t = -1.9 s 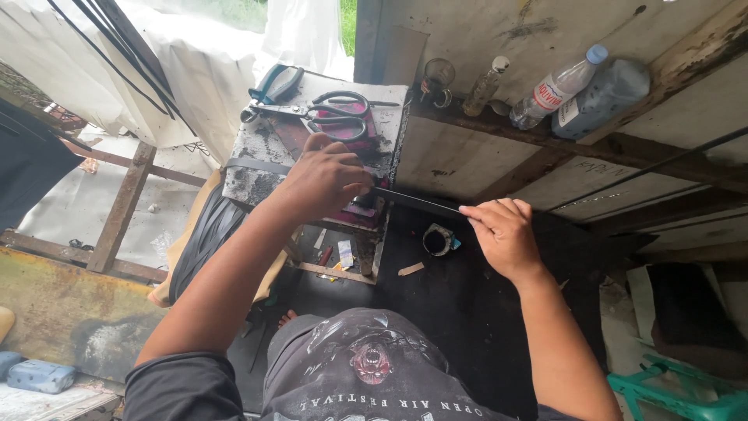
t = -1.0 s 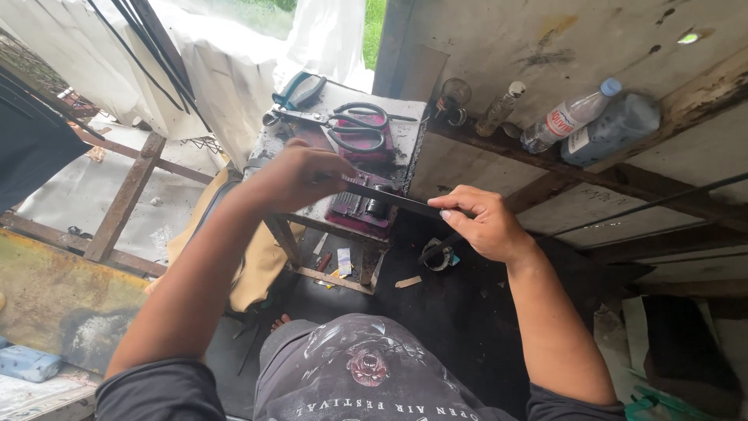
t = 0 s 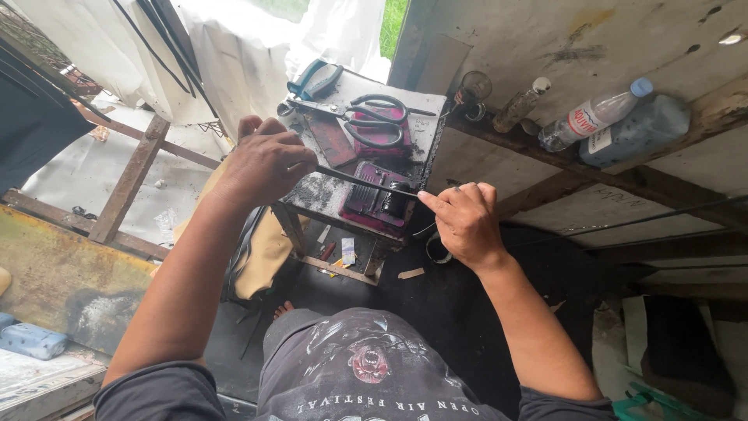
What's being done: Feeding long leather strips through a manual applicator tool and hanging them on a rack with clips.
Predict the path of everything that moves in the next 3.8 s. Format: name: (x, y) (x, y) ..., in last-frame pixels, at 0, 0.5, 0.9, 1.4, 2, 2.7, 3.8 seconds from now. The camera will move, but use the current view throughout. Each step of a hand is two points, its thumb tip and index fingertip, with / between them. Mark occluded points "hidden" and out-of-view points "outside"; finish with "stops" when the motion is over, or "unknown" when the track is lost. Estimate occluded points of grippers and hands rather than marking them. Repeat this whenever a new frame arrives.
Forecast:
long black leather strip: (367, 184) (404, 193) (433, 204) (457, 208) (457, 203) (368, 177) (406, 194)
left hand: (311, 165)/(313, 165) (349, 173)/(350, 177) (376, 187)/(375, 187) (405, 192)/(405, 188) (436, 193)/(434, 188) (311, 160)/(315, 156) (355, 178)/(353, 178)
right hand: (440, 207)/(420, 198) (476, 219)/(456, 211) (507, 232)/(486, 223) (517, 237)/(507, 229) (498, 217)/(482, 210) (437, 203)/(422, 194) (476, 220)/(457, 213)

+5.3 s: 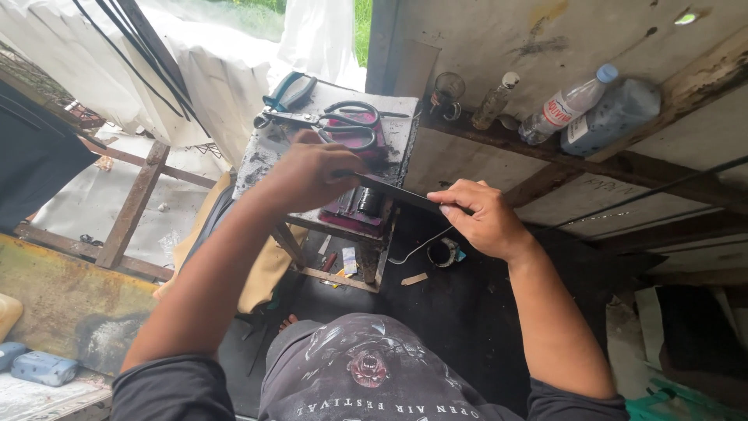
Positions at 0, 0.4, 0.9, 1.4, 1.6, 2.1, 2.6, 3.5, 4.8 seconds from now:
long black leather strip: (395, 192) (346, 180) (352, 186) (392, 197) (410, 203) (441, 214) (454, 209) (372, 184) (428, 207)
left hand: (360, 184)/(366, 176) (284, 164)/(286, 161) (293, 170)/(294, 173) (334, 182)/(332, 184) (348, 190)/(346, 192) (383, 196)/(383, 193) (419, 185)/(423, 183) (311, 166)/(308, 166) (366, 191)/(369, 191)
right hand: (444, 208)/(430, 199) (424, 204)/(407, 194) (430, 207)/(409, 198) (470, 221)/(450, 214) (487, 228)/(467, 221) (504, 239)/(493, 230) (503, 228)/(485, 225) (439, 207)/(427, 198) (496, 231)/(481, 224)

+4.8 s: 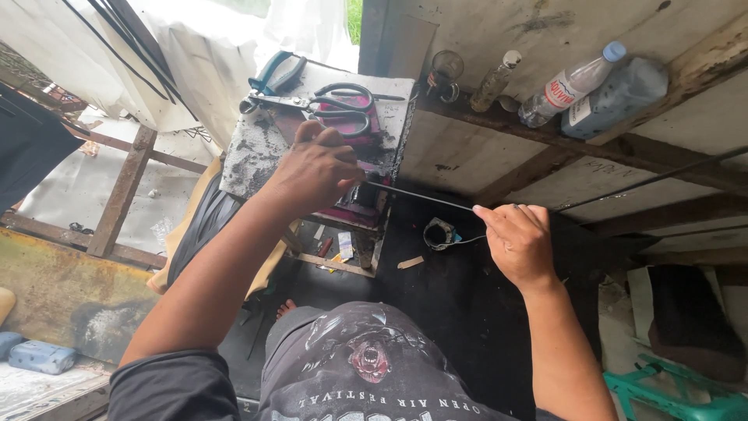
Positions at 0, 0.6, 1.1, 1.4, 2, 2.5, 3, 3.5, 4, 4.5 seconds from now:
long black leather strip: (421, 198) (439, 202) (468, 208) (481, 185) (450, 181) (454, 178) (493, 225) (552, 282) (580, 301) (609, 320)
left hand: (355, 184)/(358, 184) (368, 186)/(369, 187) (386, 195)/(391, 193) (387, 185)/(391, 180) (367, 172)/(367, 172) (379, 178)/(378, 176) (412, 195)/(410, 190) (558, 254)/(556, 255) (580, 278)/(577, 291) (555, 251)/(567, 238)
right hand: (491, 219)/(476, 213) (511, 226)/(497, 219) (540, 231)/(530, 223) (548, 222)/(539, 213) (515, 203)/(502, 194) (516, 210)/(505, 201) (529, 262)/(521, 255) (555, 294)/(542, 294) (585, 310)/(583, 298) (635, 344)/(633, 327)

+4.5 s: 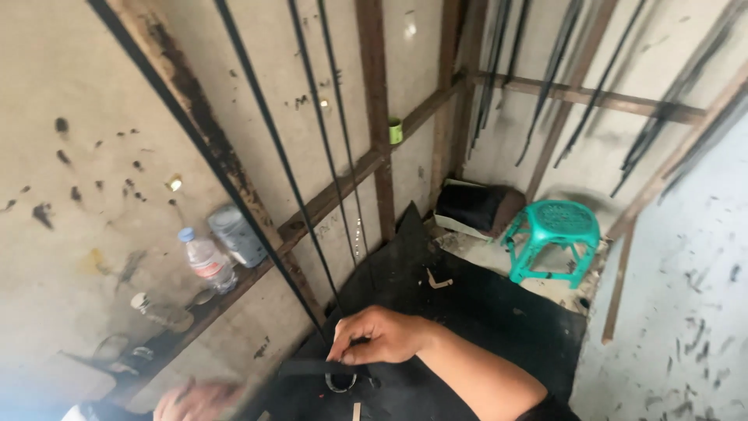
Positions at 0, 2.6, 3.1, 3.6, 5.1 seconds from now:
long black leather strip: (318, 367) (568, 60) (541, 33) (522, 8) outside
right hand: (347, 354)/(332, 350) (590, 7)/outside outside outside outside

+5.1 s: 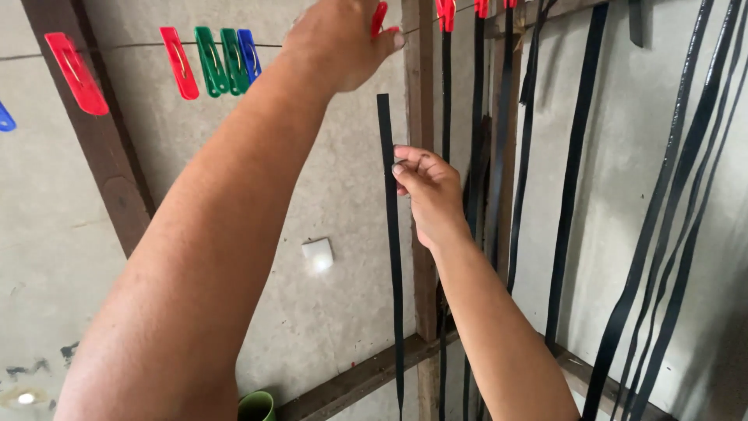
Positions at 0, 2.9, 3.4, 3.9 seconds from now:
long black leather strip: (395, 251) (406, 230) (407, 234) (412, 250)
red plastic clip: (379, 19) (399, 38) stops
left hand: (397, 36)/(372, 8) (371, 27)/(359, 20) unknown
right hand: (395, 167)/(393, 151) (401, 324)/(418, 303) (405, 325)/(418, 304) (411, 331)/(428, 309)

